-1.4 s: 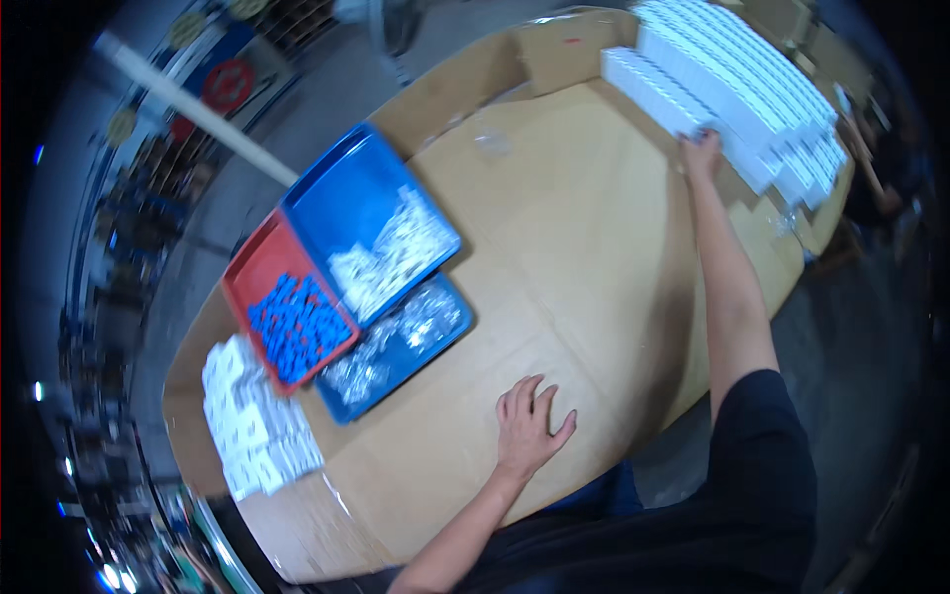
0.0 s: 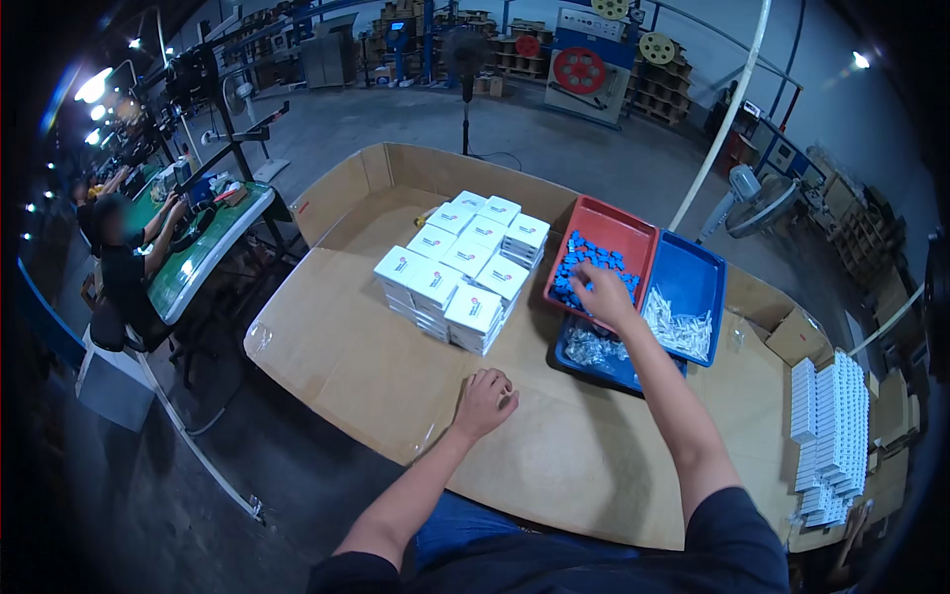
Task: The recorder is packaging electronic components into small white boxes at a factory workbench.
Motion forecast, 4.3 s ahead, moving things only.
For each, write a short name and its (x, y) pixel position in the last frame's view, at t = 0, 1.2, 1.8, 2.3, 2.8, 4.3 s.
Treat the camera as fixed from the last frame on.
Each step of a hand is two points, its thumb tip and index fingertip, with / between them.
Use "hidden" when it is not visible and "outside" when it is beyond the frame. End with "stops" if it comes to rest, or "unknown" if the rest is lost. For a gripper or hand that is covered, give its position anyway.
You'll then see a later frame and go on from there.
small white printed box: (500, 211) (519, 169) (620, 266) (601, 465) (594, 477) (582, 490)
left hand: (515, 397)/(506, 392) (522, 399)/(510, 387) (510, 396)/(504, 385) (582, 437)/(600, 452) (589, 466)/(592, 444) (569, 473)/(579, 476)
right hand: (573, 282)/(573, 272) (512, 180)/(523, 172) (609, 281)/(629, 259) (601, 466)/(609, 429) (592, 487)/(599, 446) (573, 514)/(585, 467)

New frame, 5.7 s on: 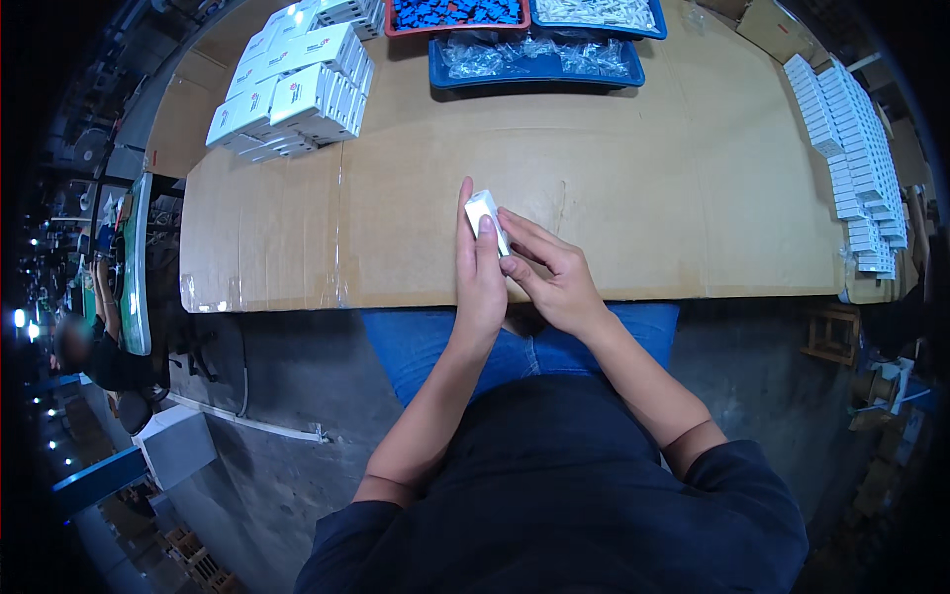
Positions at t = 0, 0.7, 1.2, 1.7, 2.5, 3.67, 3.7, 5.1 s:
small white printed box: (487, 224) (486, 239) (484, 237) (486, 261) (483, 272) (520, 269) (520, 270) (489, 241)
left hand: (482, 218)/(472, 186) (473, 241)/(473, 195) (476, 244)/(455, 191) (500, 279)/(467, 208) (468, 297)/(469, 220) (487, 245)/(533, 235) (487, 245)/(533, 236) (485, 237)/(499, 228)
right hand: (503, 260)/(500, 220) (503, 271)/(501, 224) (518, 247)/(509, 212) (487, 274)/(493, 226) (492, 280)/(487, 231) (509, 312)/(512, 233) (510, 313)/(513, 234) (515, 270)/(508, 233)

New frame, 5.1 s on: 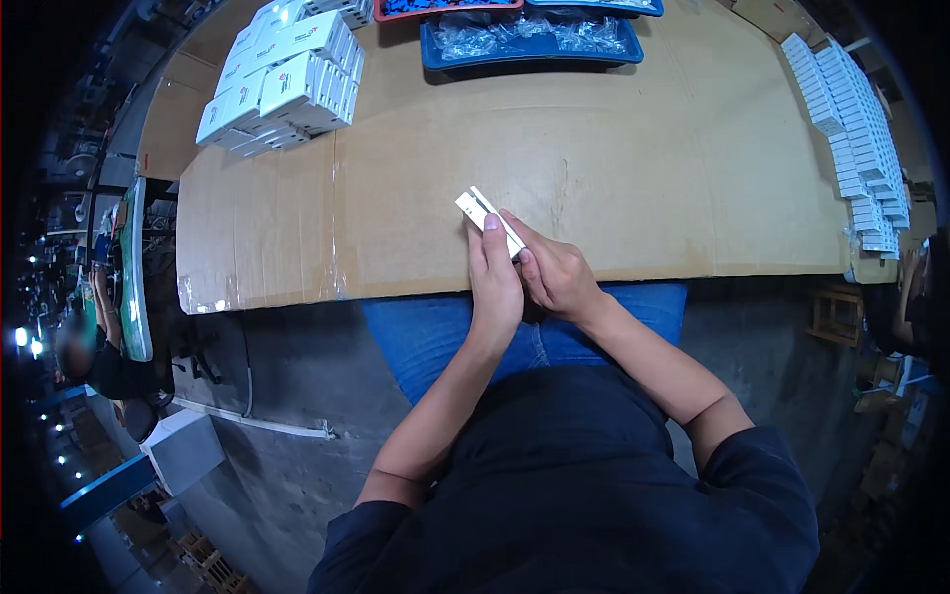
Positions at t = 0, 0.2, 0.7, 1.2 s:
left hand: (486, 218)/(500, 209) (483, 211)/(507, 216) (530, 257)/(482, 176) (460, 221)/(461, 180)
right hand: (519, 251)/(510, 213) (519, 247)/(510, 210) (527, 224)/(511, 203) (496, 260)/(490, 211)

